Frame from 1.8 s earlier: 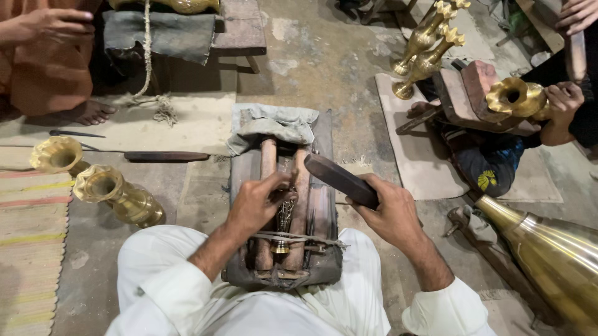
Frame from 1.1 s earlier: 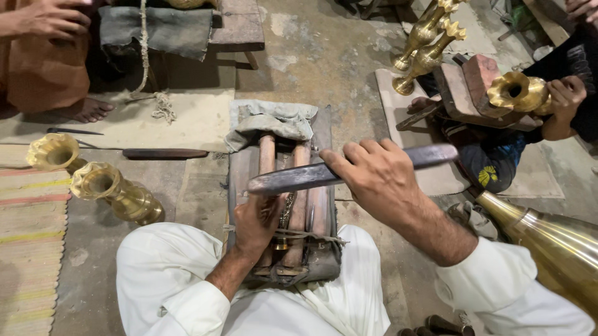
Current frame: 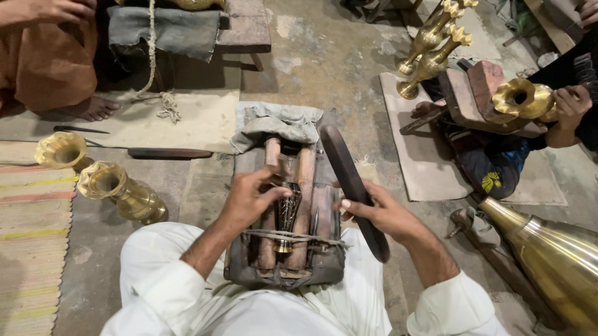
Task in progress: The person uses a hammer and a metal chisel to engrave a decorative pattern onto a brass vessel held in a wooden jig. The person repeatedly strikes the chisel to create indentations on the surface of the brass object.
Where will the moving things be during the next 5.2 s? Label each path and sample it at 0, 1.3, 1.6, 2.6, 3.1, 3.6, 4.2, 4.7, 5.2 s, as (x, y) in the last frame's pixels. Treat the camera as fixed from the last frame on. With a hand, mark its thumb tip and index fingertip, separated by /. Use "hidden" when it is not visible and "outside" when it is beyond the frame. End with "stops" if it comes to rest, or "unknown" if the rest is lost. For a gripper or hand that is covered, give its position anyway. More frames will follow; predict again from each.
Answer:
dark wooden bar mallet: (354, 191) (385, 189) (391, 195) (392, 200) (374, 200) (383, 203) (391, 198) (394, 199) (387, 204)
thin metal chisel: (279, 181) (303, 188) (304, 189) (304, 190) (306, 182) (315, 189) (315, 190) (316, 193) (310, 190)
left hand: (286, 191)/(288, 174) (293, 200)/(305, 182) (293, 199)/(308, 183) (295, 198)/(310, 183) (302, 193)/(311, 175) (300, 194)/(315, 182) (304, 197)/(315, 184) (305, 199)/(314, 186) (298, 198)/(312, 182)
right hand: (345, 205)/(337, 187) (388, 197)/(383, 172) (388, 199)/(381, 180) (392, 208)/(389, 184) (377, 215)/(378, 193) (381, 210)/(387, 192) (377, 205)/(385, 191) (378, 207)/(392, 195) (385, 209)/(386, 190)

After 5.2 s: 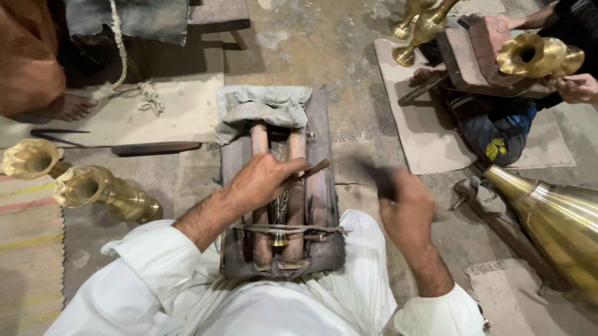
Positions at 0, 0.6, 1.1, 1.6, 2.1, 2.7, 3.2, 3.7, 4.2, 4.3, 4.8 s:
dark wooden bar mallet: (387, 183) (361, 189) (370, 160) (375, 159) (372, 156) (385, 165) (297, 176) (305, 171) (366, 183) (371, 172) (377, 166)
thin metal chisel: (306, 175) (289, 178) (289, 175) (290, 176) (292, 175) (289, 176) (242, 174) (249, 174) (294, 180) stops
left hand: (295, 183)/(307, 166) (290, 189)/(289, 170) (289, 188)/(287, 166) (290, 186)/(289, 170) (284, 191)/(290, 169) (291, 188)/(294, 162) (252, 188)/(246, 171) (258, 193)/(254, 174) (285, 194)/(294, 172) (289, 193)/(294, 171) (294, 190)/(295, 173)
right hand: (385, 188)/(385, 168) (357, 198)/(361, 182) (376, 169)/(364, 144) (380, 167)/(368, 146) (374, 167)/(368, 145) (386, 174)/(374, 150) (279, 189)/(289, 172) (291, 188)/(306, 168) (360, 191)/(361, 172) (367, 176)/(371, 157) (382, 173)/(368, 152)

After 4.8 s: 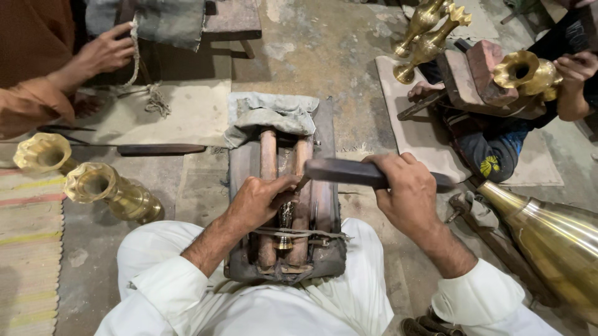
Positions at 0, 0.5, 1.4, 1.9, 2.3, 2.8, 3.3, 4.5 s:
dark wooden bar mallet: (378, 175) (376, 167) (385, 177) (389, 172) (373, 181) (391, 163) (387, 170) (317, 182)
thin metal chisel: (298, 188) (300, 187) (299, 189) (299, 186) (287, 182) (296, 183) (297, 183) (271, 181)
left hand: (296, 197)/(297, 180) (294, 199)/(299, 179) (293, 197)/(300, 180) (292, 200)/(295, 183) (289, 194)/(287, 176) (294, 199)/(293, 180) (295, 199)/(295, 178) (275, 203)/(275, 187)
right hand: (383, 183)/(370, 162) (380, 177)/(377, 152) (387, 189)/(377, 164) (390, 178)/(382, 155) (378, 193)/(372, 168) (374, 170)/(384, 156) (385, 177)/(375, 153) (304, 201)/(314, 183)

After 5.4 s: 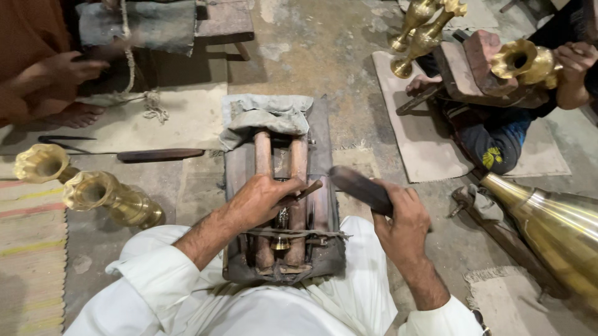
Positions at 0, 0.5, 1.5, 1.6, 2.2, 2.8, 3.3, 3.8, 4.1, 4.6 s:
dark wooden bar mallet: (377, 197) (377, 195) (388, 198) (405, 189) (323, 179) (382, 190) (316, 184) (310, 181) (346, 205) (376, 213)
thin metal chisel: (305, 192) (306, 192) (306, 193) (304, 195) (271, 179) (303, 196) (252, 185) (266, 182) (305, 192) (310, 198)
left hand: (289, 201)/(302, 186) (291, 201)/(305, 186) (295, 204)/(303, 188) (294, 205)/(303, 190) (275, 194)/(273, 178) (287, 206)/(303, 192) (260, 197)/(255, 184) (274, 202)/(270, 183) (298, 209)/(308, 186) (295, 207)/(310, 190)
right hand: (377, 206)/(376, 182) (379, 204)/(377, 181) (389, 204)/(384, 184) (386, 195)/(399, 180) (310, 196)/(318, 180) (378, 191)/(385, 176) (296, 196)/(310, 174) (292, 196)/(300, 186) (334, 214)/(333, 197) (376, 223)/(379, 196)

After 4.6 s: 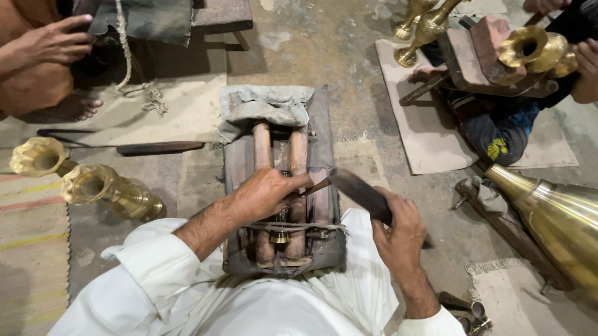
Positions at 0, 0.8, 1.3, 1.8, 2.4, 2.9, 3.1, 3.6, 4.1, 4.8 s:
dark wooden bar mallet: (377, 205) (386, 197) (380, 204) (383, 207) (302, 181) (318, 175) (342, 180) (373, 168) (367, 157) (375, 163)
thin metal chisel: (310, 190) (312, 190) (311, 191) (301, 187) (254, 189) (286, 189) (292, 190) (293, 190) stops
left hand: (296, 199)/(310, 182) (299, 199)/(316, 179) (299, 200)/(313, 184) (297, 198)/(314, 186) (267, 201)/(260, 183) (292, 199)/(285, 179) (296, 202)/(289, 181) (288, 202)/(289, 182) stops
right hand: (377, 215)/(381, 188) (375, 208)/(382, 188) (378, 213)/(383, 189) (384, 218)/(381, 192) (281, 190)/(298, 170) (304, 190)/(311, 174) (335, 194)/(337, 175) (380, 176)/(365, 155) (376, 170)/(364, 150) (378, 169)/(366, 145)

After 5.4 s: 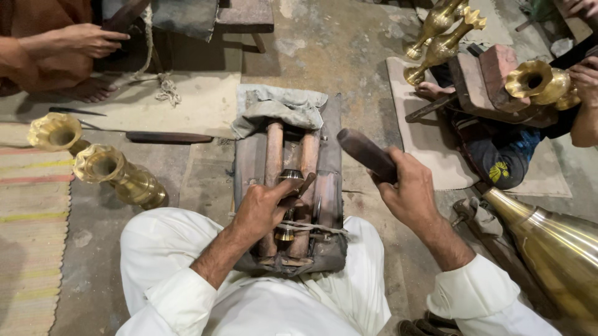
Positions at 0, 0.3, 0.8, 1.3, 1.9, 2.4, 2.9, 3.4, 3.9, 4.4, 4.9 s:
dark wooden bar mallet: (379, 163) (383, 175) (379, 172) (373, 163) (366, 149) (366, 150) (370, 152) (379, 156) (366, 153) (374, 167) (363, 240)
thin metal chisel: (302, 189) (302, 189) (295, 189) (287, 188) (282, 191) (283, 191) (283, 194) (284, 195) (284, 197) (266, 185) (267, 185)
left hand: (295, 202)/(300, 180) (298, 203)/(300, 181) (295, 205)/(297, 185) (293, 202)/(292, 181) (293, 203)/(287, 184) (293, 202)/(290, 185) (292, 203)/(292, 185) (292, 205)/(292, 189) (294, 208)/(293, 189) (280, 193)/(277, 183) (279, 201)/(273, 181)
right hand: (381, 181)/(377, 162) (385, 183)/(377, 162) (379, 178)/(369, 158) (374, 168)/(362, 151) (367, 160)/(359, 139) (373, 160)/(357, 146) (369, 160)/(360, 141) (375, 164)/(364, 148) (370, 161)/(358, 147) (370, 177)/(363, 158) (350, 231)/(342, 226)

